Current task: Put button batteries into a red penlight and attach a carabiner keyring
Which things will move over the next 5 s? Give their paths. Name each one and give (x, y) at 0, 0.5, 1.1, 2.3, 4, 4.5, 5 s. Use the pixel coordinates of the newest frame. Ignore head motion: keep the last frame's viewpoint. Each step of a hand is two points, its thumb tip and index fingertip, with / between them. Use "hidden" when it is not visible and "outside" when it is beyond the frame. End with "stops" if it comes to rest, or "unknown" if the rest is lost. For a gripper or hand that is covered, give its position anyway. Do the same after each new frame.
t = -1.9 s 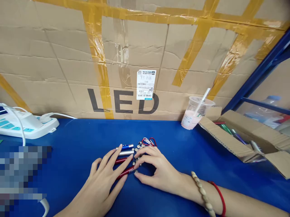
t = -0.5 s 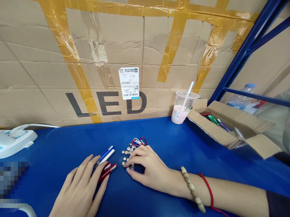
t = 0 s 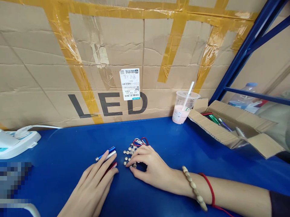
red penlight: (110, 169) (107, 161) (110, 178) (110, 172) hidden hidden (113, 176)
red penlight: hidden hidden (98, 164) hidden (90, 165) stops
blue penlight: (106, 154) (103, 151) (100, 151) stops
silver penlight: (109, 156) (104, 153) (101, 154) stops
silver button battery: hidden hidden (130, 166) (127, 166) (131, 170) (130, 169) (131, 172)
left hand: (109, 179)/(119, 170) (106, 173)/(112, 162) (114, 181)/(117, 167) (114, 176)/(114, 176) unknown
right hand: (131, 168)/(127, 168) (133, 162)/(130, 163) (128, 169)/(128, 164) (127, 169)/(127, 167) (125, 180)/(131, 170) (126, 177)/(129, 169) (125, 180)/(131, 171)

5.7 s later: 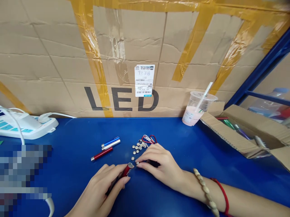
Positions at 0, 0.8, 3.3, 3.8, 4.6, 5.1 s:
red penlight: (126, 171) (130, 179) hidden (124, 175) (125, 179) (123, 178)
silver button battery: (137, 163) (134, 174) hidden hidden hidden hidden
left hand: (129, 176)/(130, 174) (128, 181)/(135, 178) unknown
right hand: (137, 165)/(136, 164) (137, 177)/(135, 176) (142, 163)/(137, 161) (144, 157)/(137, 160) (143, 161)/(138, 163) (140, 163)/(135, 163)

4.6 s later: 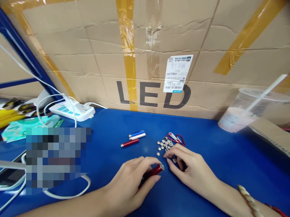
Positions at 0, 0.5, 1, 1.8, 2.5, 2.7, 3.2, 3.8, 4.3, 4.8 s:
red penlight: (154, 171) (152, 169) (152, 169) (155, 169) (150, 167) (150, 166) (151, 166) (151, 165) (154, 169) (154, 171)
silver button battery: (165, 156) (165, 159) (165, 159) (162, 162) hidden hidden hidden hidden hidden hidden
left hand: (157, 175)/(163, 167) (155, 173)/(164, 160) (155, 171)/(164, 160) (156, 171)/(163, 161) (150, 166)/(158, 166) (150, 166)/(158, 163) (151, 167)/(157, 161) (152, 168)/(157, 160) (155, 172)/(160, 169) (156, 173)/(159, 171)
right hand: (170, 159)/(164, 159) (167, 160)/(162, 159) (165, 161)/(161, 157) (163, 162)/(161, 161) (164, 164)/(161, 163) (164, 163)/(161, 162) (165, 158)/(160, 156) (164, 165)/(158, 160) (163, 165)/(156, 160) (164, 163)/(159, 164)

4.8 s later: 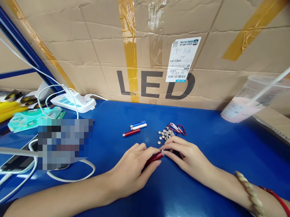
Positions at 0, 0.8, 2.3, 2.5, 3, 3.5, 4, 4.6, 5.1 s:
red penlight: (155, 157) (157, 160) (154, 163) (154, 163) (154, 164) (155, 162) (155, 161) stops
silver button battery: (162, 151) (166, 158) hidden hidden hidden hidden hidden hidden hidden
silver button battery: hidden hidden (162, 151) (162, 151) (164, 153) (169, 151) (166, 155) (165, 154) hidden
left hand: (157, 159)/(160, 158) (159, 160)/(161, 163) (158, 163)/(159, 165) (158, 163)/(159, 165) (158, 164)/(159, 167) (159, 163)/(160, 163) (160, 162)/(162, 162) (159, 162)/(160, 163) (159, 161)/(160, 163)
right hand: (165, 150)/(160, 151) (169, 160)/(164, 161) (165, 150)/(159, 149) (165, 151)/(162, 150) (165, 152)/(163, 152) (169, 150)/(167, 151) (169, 155)/(166, 157) (169, 157)/(165, 158) (168, 160)/(167, 160)

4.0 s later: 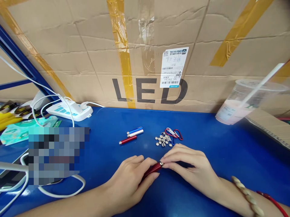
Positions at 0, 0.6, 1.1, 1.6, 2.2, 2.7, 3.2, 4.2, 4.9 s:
left hand: (156, 171)/(158, 170) (155, 171)/(157, 172) (156, 170)/(156, 172) (154, 166)/(156, 167) stops
right hand: (164, 163)/(161, 165) (165, 165)/(160, 166) (164, 168)/(162, 169) (165, 159)/(160, 155) (167, 149)/(159, 145) (167, 148)/(158, 145) (167, 150)/(159, 150) (166, 150)/(159, 152) (165, 150)/(160, 153)

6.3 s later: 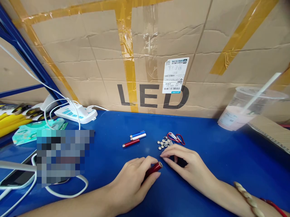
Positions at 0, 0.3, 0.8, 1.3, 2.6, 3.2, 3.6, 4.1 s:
small metal penlight end cap: hidden hidden hidden (168, 158) (167, 159) (167, 160) (167, 162) (167, 164)
right hand: (166, 157)/(161, 159) (166, 157)/(161, 159) (165, 157)/(161, 158) (163, 160)/(162, 158) (167, 156)/(162, 154) (167, 156)/(163, 157) (166, 160)/(164, 159) (166, 161)/(166, 163)

